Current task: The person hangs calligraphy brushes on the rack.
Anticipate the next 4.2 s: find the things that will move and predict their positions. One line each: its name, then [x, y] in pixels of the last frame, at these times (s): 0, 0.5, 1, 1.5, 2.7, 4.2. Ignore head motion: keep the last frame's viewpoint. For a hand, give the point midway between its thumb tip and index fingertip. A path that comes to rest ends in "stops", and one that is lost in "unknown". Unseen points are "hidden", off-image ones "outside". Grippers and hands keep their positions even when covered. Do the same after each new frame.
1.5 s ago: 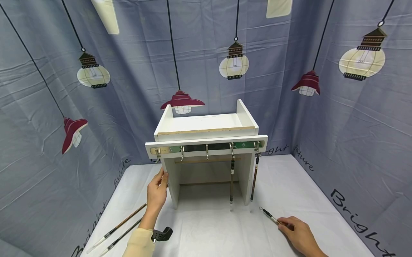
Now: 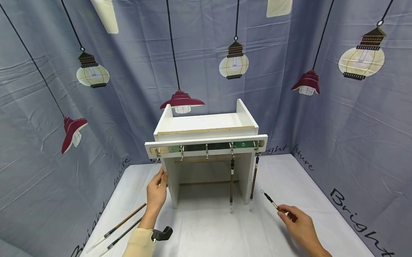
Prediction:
brown calligraphy brush with black ends: [289, 216] [289, 213] [286, 210] [281, 208] [267, 211] [238, 202]
right hand: [283, 210] [283, 207] [281, 203] [278, 201] [265, 195] [240, 187]

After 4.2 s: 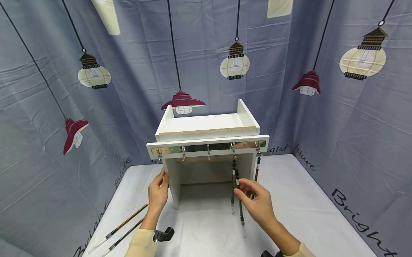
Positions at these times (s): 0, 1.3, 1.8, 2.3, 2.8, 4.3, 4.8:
brown calligraphy brush with black ends: [240, 202] [220, 197] [217, 195] [216, 195] [214, 193] [211, 185] [211, 185]
right hand: [242, 187] [221, 183] [216, 181] [216, 181] [215, 180] [213, 180] [215, 183]

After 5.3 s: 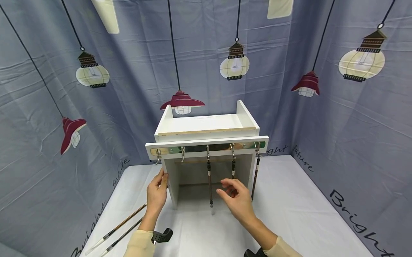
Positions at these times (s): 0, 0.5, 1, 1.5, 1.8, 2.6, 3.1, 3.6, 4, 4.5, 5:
left hand: [170, 170] [170, 170] [170, 170] [170, 170] [170, 170] [170, 170] [170, 171] [170, 171] [171, 174] [167, 182] [160, 193]
right hand: [224, 188] [241, 187] [257, 184] [265, 176] [266, 174] [261, 170] [255, 171] stops

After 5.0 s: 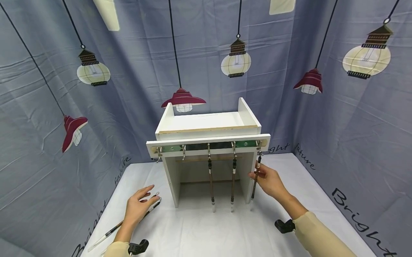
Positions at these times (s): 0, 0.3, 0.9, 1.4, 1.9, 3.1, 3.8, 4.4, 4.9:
brown calligraphy brush with black ends: [132, 226] [132, 226] [132, 226] [132, 226] [132, 226] [133, 226] [133, 225] [132, 221] [133, 214]
left hand: [161, 191] [158, 197] [154, 201] [151, 205] [149, 209] [150, 213] [152, 213] [151, 208] [152, 200]

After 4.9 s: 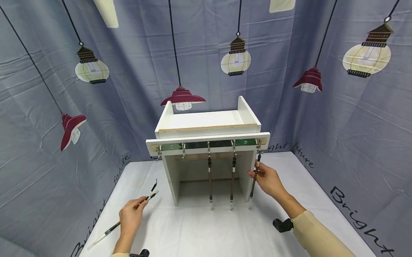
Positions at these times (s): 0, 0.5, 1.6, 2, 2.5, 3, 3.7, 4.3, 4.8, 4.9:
brown calligraphy brush with black ends: [133, 213] [137, 208] [145, 205] [150, 204] [159, 202] [168, 199] [179, 196] [181, 195] [182, 194] [184, 192]
left hand: [151, 199] [153, 193] [159, 190] [161, 188] [170, 186] [179, 183] [188, 182] stops

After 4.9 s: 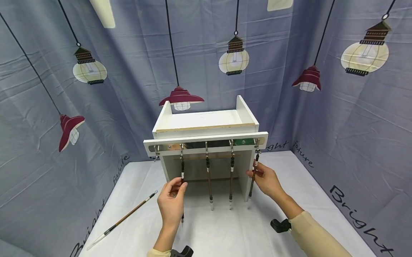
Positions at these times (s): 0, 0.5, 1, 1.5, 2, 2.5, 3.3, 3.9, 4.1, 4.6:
brown calligraphy brush with black ends: [182, 192] [187, 186] [188, 183] stops
left hand: [189, 181] [193, 178] [194, 176] [190, 177] [170, 182] [163, 184] [148, 192] [145, 200] stops

